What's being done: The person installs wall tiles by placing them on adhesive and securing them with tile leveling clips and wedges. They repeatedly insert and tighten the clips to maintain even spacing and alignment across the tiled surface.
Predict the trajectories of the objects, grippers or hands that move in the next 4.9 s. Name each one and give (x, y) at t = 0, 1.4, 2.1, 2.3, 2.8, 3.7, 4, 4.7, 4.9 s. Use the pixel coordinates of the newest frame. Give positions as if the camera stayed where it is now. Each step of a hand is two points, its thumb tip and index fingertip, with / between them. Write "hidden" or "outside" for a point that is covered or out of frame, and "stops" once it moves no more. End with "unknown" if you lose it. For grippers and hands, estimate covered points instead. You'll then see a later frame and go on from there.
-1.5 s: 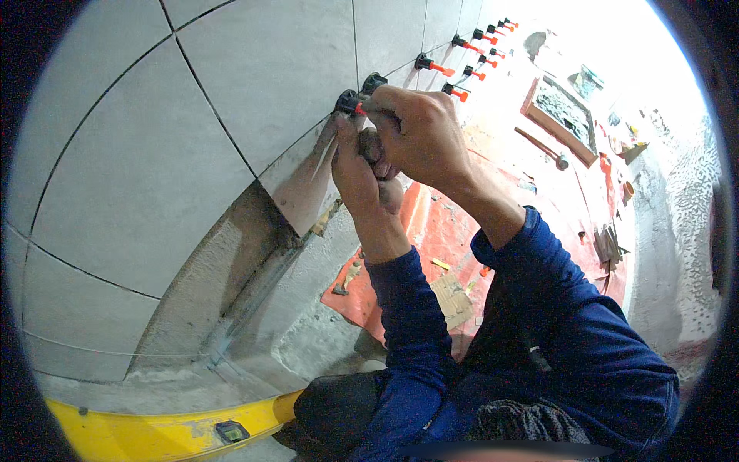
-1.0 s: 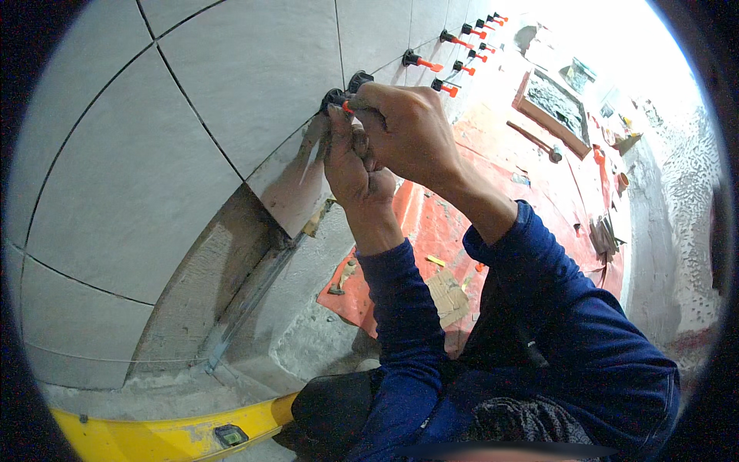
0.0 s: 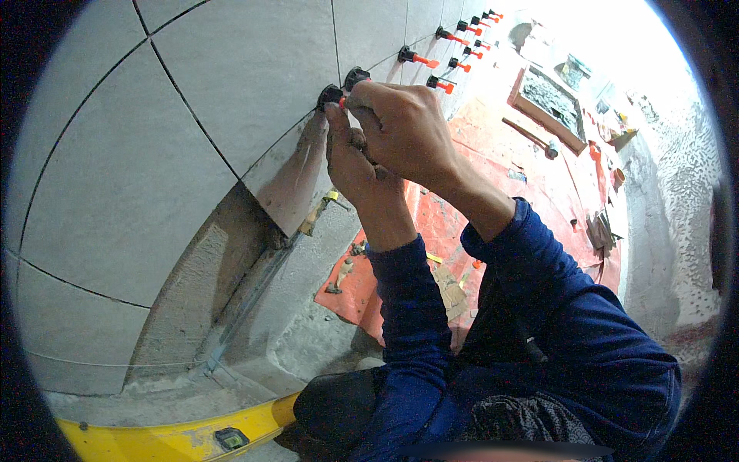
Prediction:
left hand: (328, 109)/(348, 104) (333, 123)/(349, 111) (313, 115)/(349, 93) (320, 103)/(343, 93) (317, 116)/(340, 103) (328, 125)/(348, 102) (327, 121)/(343, 113) (318, 109)/(351, 90) (318, 108)/(342, 100)
right hand: (356, 108)/(358, 105) (356, 109)/(358, 106) (356, 117)/(360, 111) (355, 118)/(359, 110) (356, 111)/(358, 109) (361, 112)/(357, 105) (361, 113)/(357, 105) (359, 124)/(358, 108) (360, 116)/(361, 95)

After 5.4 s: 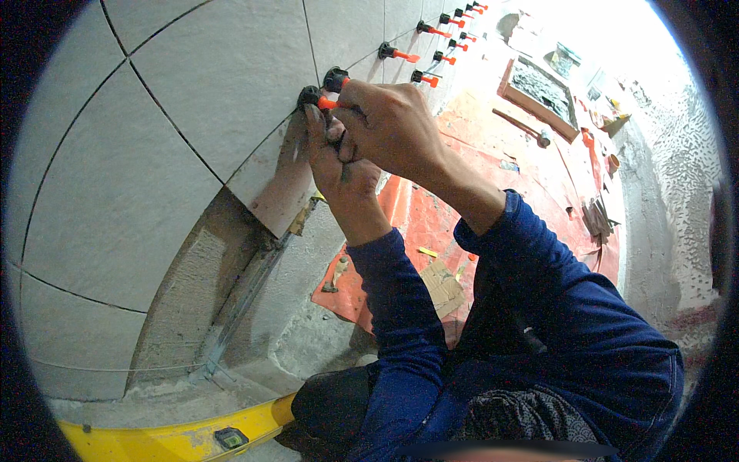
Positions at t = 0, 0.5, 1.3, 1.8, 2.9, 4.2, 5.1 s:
left hand: (300, 109)/(321, 123) (291, 104)/(314, 126) (298, 108)/(324, 94) (302, 98)/(320, 98) (230, 217)/(205, 232) (209, 194)/(211, 213) (261, 203)/(255, 221)
right hand: (341, 117)/(356, 109) (344, 124)/(352, 108) (338, 108)/(352, 106) (341, 124)/(346, 109) (343, 157)/(338, 154) (328, 167)/(326, 161) (366, 178)/(368, 168)

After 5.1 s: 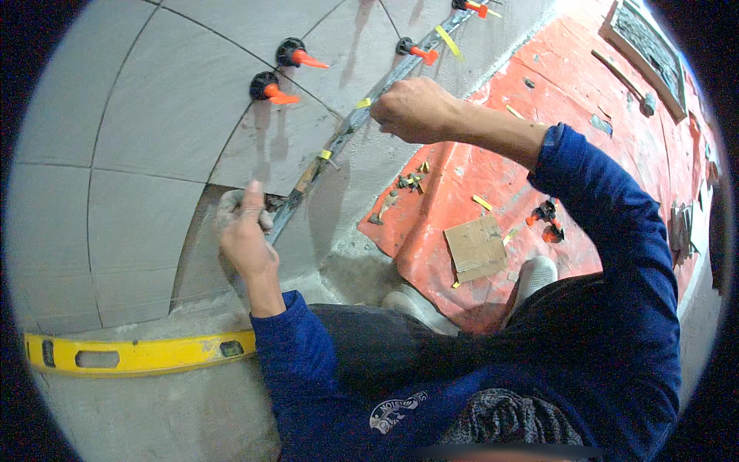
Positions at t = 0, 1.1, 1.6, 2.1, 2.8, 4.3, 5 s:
left hand: (255, 182)/(254, 194) (310, 179)/(304, 184) (309, 159)/(290, 170) (310, 151)/(291, 161) (309, 153)/(289, 161) (308, 151)/(295, 163) (309, 151)/(287, 159)
right hand: (388, 130)/(392, 118) (328, 138)/(344, 146) (330, 133)/(352, 143) (318, 140)/(345, 150) (318, 141)/(343, 152) (320, 148)/(330, 154) (324, 146)/(330, 155)

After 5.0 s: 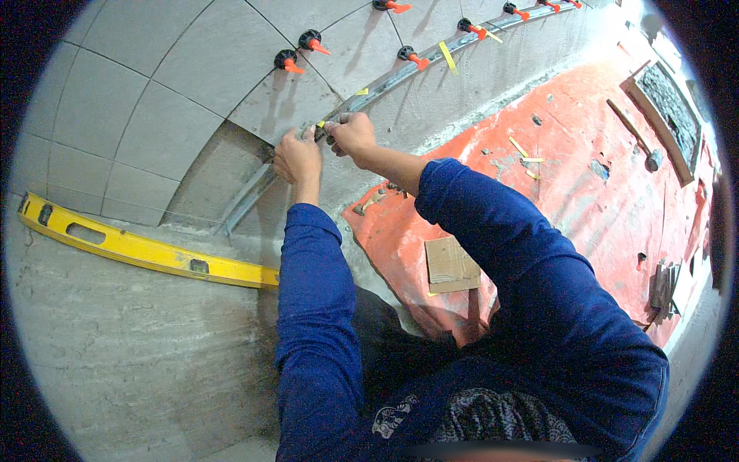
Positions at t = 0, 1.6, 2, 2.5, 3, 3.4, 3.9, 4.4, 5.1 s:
left hand: (312, 127)/(294, 131) (311, 132)/(293, 135) (307, 129)/(289, 134) (310, 129)/(292, 133) (310, 128)/(293, 132) (313, 129)/(294, 132) (296, 88)/(291, 106) (284, 78)/(274, 90) (307, 86)/(281, 101)
right hand: (327, 127)/(330, 135) (320, 132)/(324, 141) (317, 130)/(321, 138) (326, 117)/(329, 132) (322, 116)/(325, 131) stops

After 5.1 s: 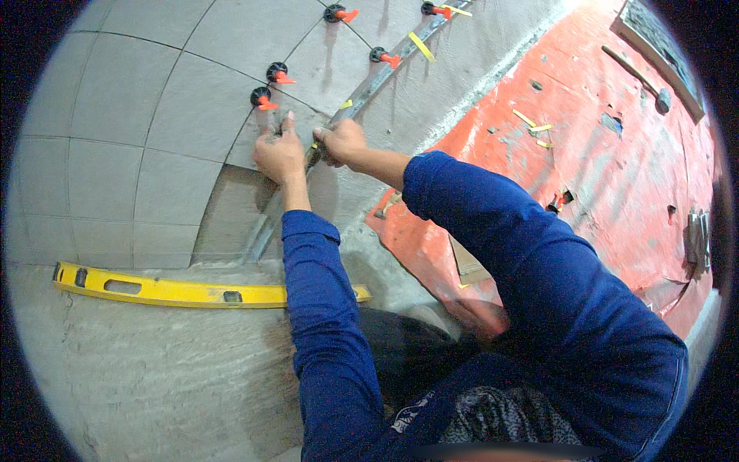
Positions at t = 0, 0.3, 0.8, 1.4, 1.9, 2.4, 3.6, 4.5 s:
left hand: (293, 112)/(274, 131) (290, 110)/(276, 135) (286, 110)/(276, 132) (306, 121)/(292, 132) (313, 132)/(299, 142) (313, 132)/(300, 142) (315, 134)/(298, 144) (234, 153)/(237, 163)
right hand: (316, 131)/(327, 147) (317, 131)/(327, 146) (320, 132)/(334, 148) (352, 120)/(312, 102) (356, 119)/(318, 109) (388, 140)/(370, 133) (320, 133)/(337, 147) (323, 130)/(341, 145)

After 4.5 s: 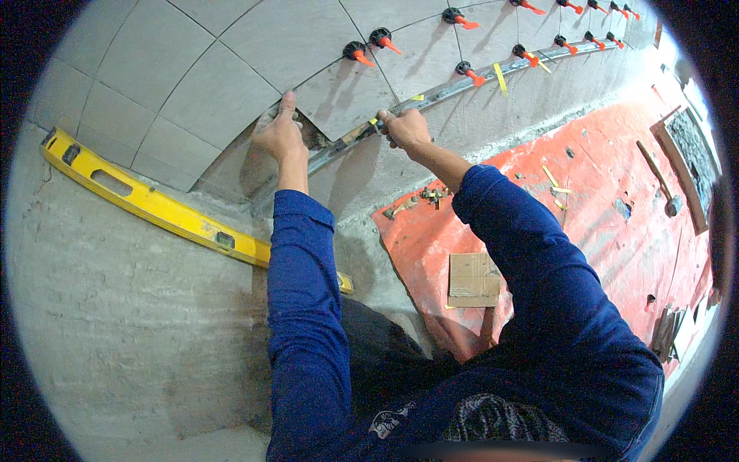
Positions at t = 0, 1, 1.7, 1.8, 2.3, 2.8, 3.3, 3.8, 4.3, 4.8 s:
orange plastic tarp: (567, 225) (567, 225) (567, 225) (567, 225) (567, 225) (553, 245) (561, 227) (559, 233) (549, 233) (562, 221)
left hand: (291, 94)/(287, 105) (291, 91)/(290, 101) (290, 89)/(287, 101) (295, 93)/(287, 105) (337, 199)/(335, 187) (398, 186)/(395, 187) (434, 207)/(431, 198) (441, 195)/(438, 190) (424, 200)/(429, 182) (447, 212)/(453, 191)
right hand: (378, 113)/(388, 134) (381, 112)/(391, 133) (382, 113)/(392, 131) (386, 121)/(399, 134) (483, 175)/(485, 178) (557, 246)/(557, 242) (549, 254)/(548, 249) (542, 212)/(544, 213) (548, 249)/(546, 242) (541, 225)/(541, 217)

